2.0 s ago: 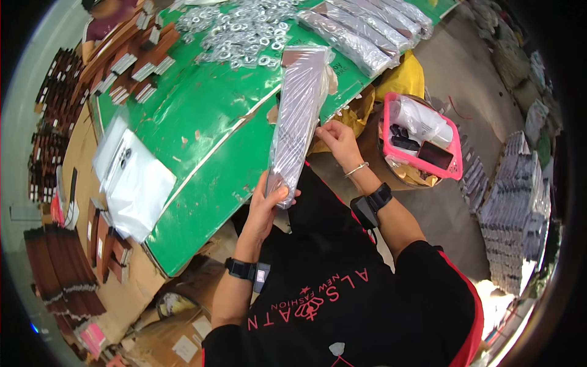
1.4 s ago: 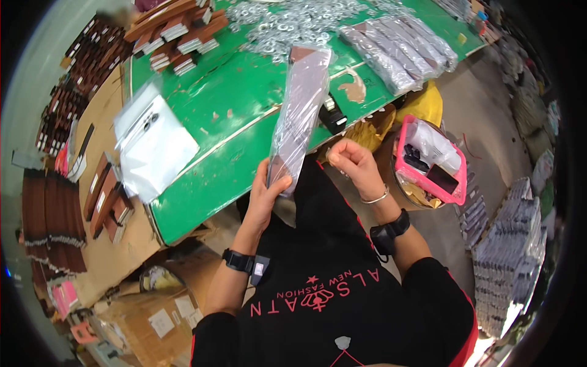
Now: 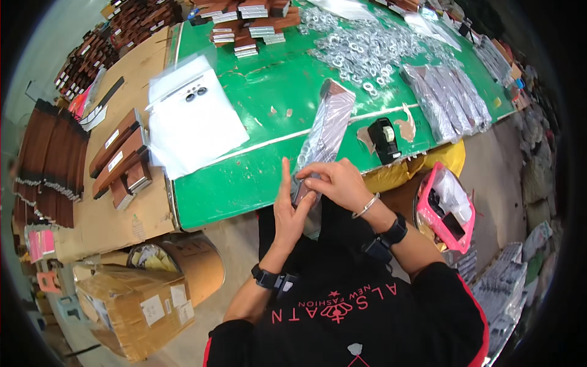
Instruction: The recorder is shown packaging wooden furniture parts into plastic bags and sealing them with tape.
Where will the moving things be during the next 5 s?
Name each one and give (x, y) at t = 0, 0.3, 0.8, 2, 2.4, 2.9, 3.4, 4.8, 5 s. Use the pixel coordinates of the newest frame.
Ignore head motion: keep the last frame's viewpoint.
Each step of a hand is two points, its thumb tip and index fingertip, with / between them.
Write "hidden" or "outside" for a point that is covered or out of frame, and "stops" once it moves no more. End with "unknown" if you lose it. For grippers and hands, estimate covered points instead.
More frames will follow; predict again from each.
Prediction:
plastic-wrapped package of wooden parts: (323, 139) (320, 135) (302, 133) (410, 128) (434, 128) (438, 157) (417, 127) (480, 79) (471, 92)
left hand: (313, 194)/(284, 160) (309, 193)/(295, 162) (289, 188)/(275, 159) (371, 161)/(356, 131) (407, 145)/(399, 128) (421, 146)/(418, 126) (379, 66)/(389, 97) (311, 115)/(303, 117) (316, 118)/(306, 122)
right hand: (308, 182)/(303, 176) (304, 181)/(304, 167) (313, 184)/(313, 165) (424, 160)/(430, 132) (454, 161)/(469, 145) (442, 186)/(466, 148) (430, 176)/(439, 140) (485, 108)/(491, 94) (476, 117)/(480, 101)

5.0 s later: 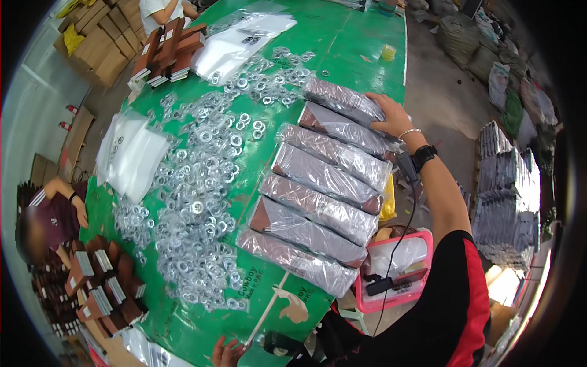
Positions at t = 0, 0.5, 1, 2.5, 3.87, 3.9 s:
plastic-wrapped package of wooden parts: (345, 102) (354, 120) stops
pale blue bubble wrap sheet: hidden hidden hidden outside (234, 353) (234, 353)
left hand: (228, 349)/(224, 339) (238, 352)/(236, 341) outside outside outside/(233, 363) (259, 366)/(232, 362)
right hand: (373, 126)/(366, 94) (386, 309)/(377, 300) outside outside (199, 339)/(189, 336) (198, 338)/(183, 334)

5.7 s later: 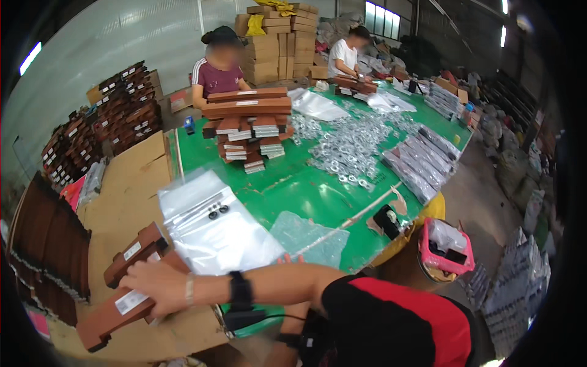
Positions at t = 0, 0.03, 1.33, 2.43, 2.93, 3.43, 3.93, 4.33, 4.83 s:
pale blue bubble wrap sheet: (310, 240) (310, 240) (296, 246) (299, 248) (297, 251) (307, 261) (290, 241) (290, 241) (294, 240)
brown wooden part with white label: (130, 301) (140, 291) (310, 265) (306, 267) (306, 269) (305, 228) (312, 264) (306, 268) (305, 211)
brown wooden part: hidden hidden (321, 273) (320, 275) (326, 271) (336, 266) stops
left hand: (312, 275)/(299, 256) (313, 275)/(300, 256) (318, 290)/(308, 284) (322, 299)/(322, 292) (322, 300)/(322, 293) (302, 260)/(297, 258) (215, 293)/(213, 289) (255, 322)/(253, 318) (288, 262)/(277, 247)
right hand: (157, 314)/(128, 289) (168, 311)/(138, 283) (326, 274)/(311, 252) (321, 275)/(304, 255) (318, 271)/(300, 256) (336, 246)/(320, 218) (328, 269)/(313, 249) (322, 271)/(306, 251) (328, 235)/(323, 207)

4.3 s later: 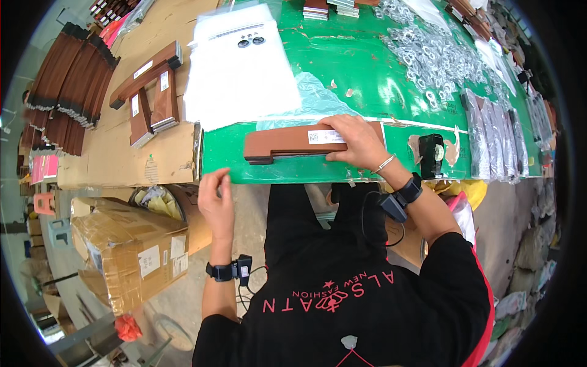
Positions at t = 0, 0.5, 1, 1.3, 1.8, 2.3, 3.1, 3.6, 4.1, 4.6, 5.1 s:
pale blue bubble wrap sheet: (310, 104) (317, 103) (327, 110) (325, 110) (314, 148) (311, 162) (319, 168) (319, 168) (319, 168) (319, 168) (310, 167)
brown wooden part with white label: (312, 140) (342, 72) (365, 66) (360, 70) (320, 118) (317, 141) (316, 142) (331, 142) stops
clear plastic bag with printed symbols: (241, 69) (241, 69) (241, 69) (241, 69) (241, 69) (241, 69) (244, 66) outside (198, 96) (210, 152) (255, 189)
left hand: (229, 177)/(229, 172) (298, 126)/(293, 103) (312, 103)/(309, 85) (305, 96)/(305, 77) (321, 184)/(330, 171) (321, 185)/(331, 172) (248, 106)/(241, 103) (154, 9)/(161, 18) (215, 107)/(222, 108) (175, 188)/(173, 174) (258, 226)/(259, 214)
right hand: (331, 157)/(324, 123) (357, 118)/(368, 85) (371, 114)/(384, 83) (369, 116)/(381, 84) (336, 144)/(334, 103) (331, 161)/(320, 125) (329, 139)/(326, 112) (309, 110)/(305, 97) (271, 103)/(273, 109) (285, 147)/(280, 122) (331, 183)/(324, 170)

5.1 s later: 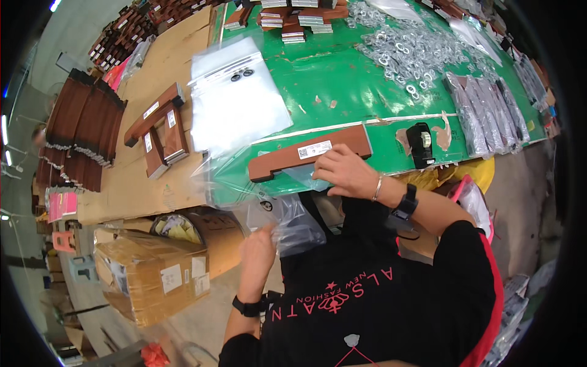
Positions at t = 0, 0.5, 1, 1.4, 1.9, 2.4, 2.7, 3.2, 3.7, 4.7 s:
pale blue bubble wrap sheet: (306, 176) (305, 174) (311, 157) (312, 160) (307, 160) (324, 137) (381, 138) (324, 163) (308, 147) (305, 117)
brown wooden part with white label: (310, 152) (310, 152) (310, 152) (315, 156) (331, 151) (353, 128) (424, 109) (341, 170) (322, 150) (314, 118)
brown wooden part: hidden hidden hidden hidden (313, 168) (330, 140) (323, 143) (312, 150) (299, 158) hidden
clear plastic bag with printed symbols: (261, 204) (270, 204) (312, 200) (329, 177) (317, 205) (128, 108) (210, 79) (263, 106) (306, 111) (320, 131)
left hand: (270, 239)/(271, 228) (286, 231)/(286, 221) (316, 184)/(325, 196) (308, 155)/(325, 167) (300, 190)/(306, 204) (83, 151)/(101, 147) (225, 85)/(214, 82) (303, 141)/(302, 116) (309, 175)/(320, 152) (336, 241)/(353, 221)
right hand: (330, 189)/(321, 177) (319, 177)/(323, 173) (311, 150)/(314, 143) (308, 153)/(312, 146) (316, 165)/(306, 143) (332, 145)/(325, 121) (385, 145)/(373, 116) (330, 163)/(320, 162) (314, 151)/(300, 155) (309, 122)/(308, 112)

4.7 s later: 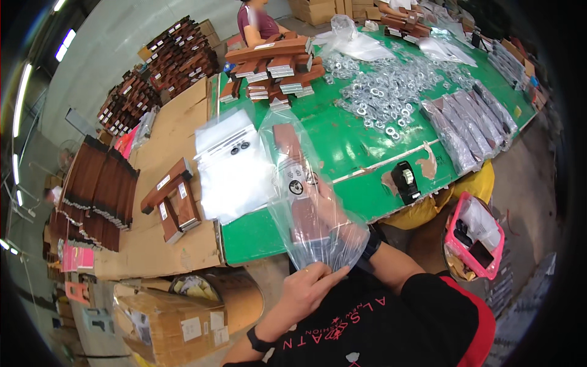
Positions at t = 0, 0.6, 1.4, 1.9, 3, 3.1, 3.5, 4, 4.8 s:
pale blue bubble wrap sheet: (295, 182) (294, 185) (281, 189) (281, 181) (278, 191) stops
brown wooden part with white label: (299, 183) (298, 183) (283, 186) (284, 179) (280, 189) stops
clear plastic bag with printed symbols: (307, 193) (314, 207) (300, 201) (304, 199) (300, 199) (303, 197) (304, 196) (304, 198) (300, 205)
small packet of metal washers: hidden hidden hidden hidden (392, 132) (392, 132) (391, 131) (393, 143) (327, 187)
left hand: (334, 284)/(346, 265) (332, 235)/(322, 221) (323, 212)/(340, 223) (341, 228)/(351, 233) (327, 217)/(331, 195) (331, 217)/(333, 195) (334, 213)/(333, 190) (355, 184)/(369, 175) (352, 200)/(365, 188)
right hand: (300, 185)/(299, 175) (306, 188)/(301, 172) (326, 213)/(326, 176) (338, 190)/(343, 182) (373, 184)/(364, 177) (394, 163)/(386, 154) (390, 144)/(386, 133) (400, 143)/(395, 139) (343, 183)/(329, 181)

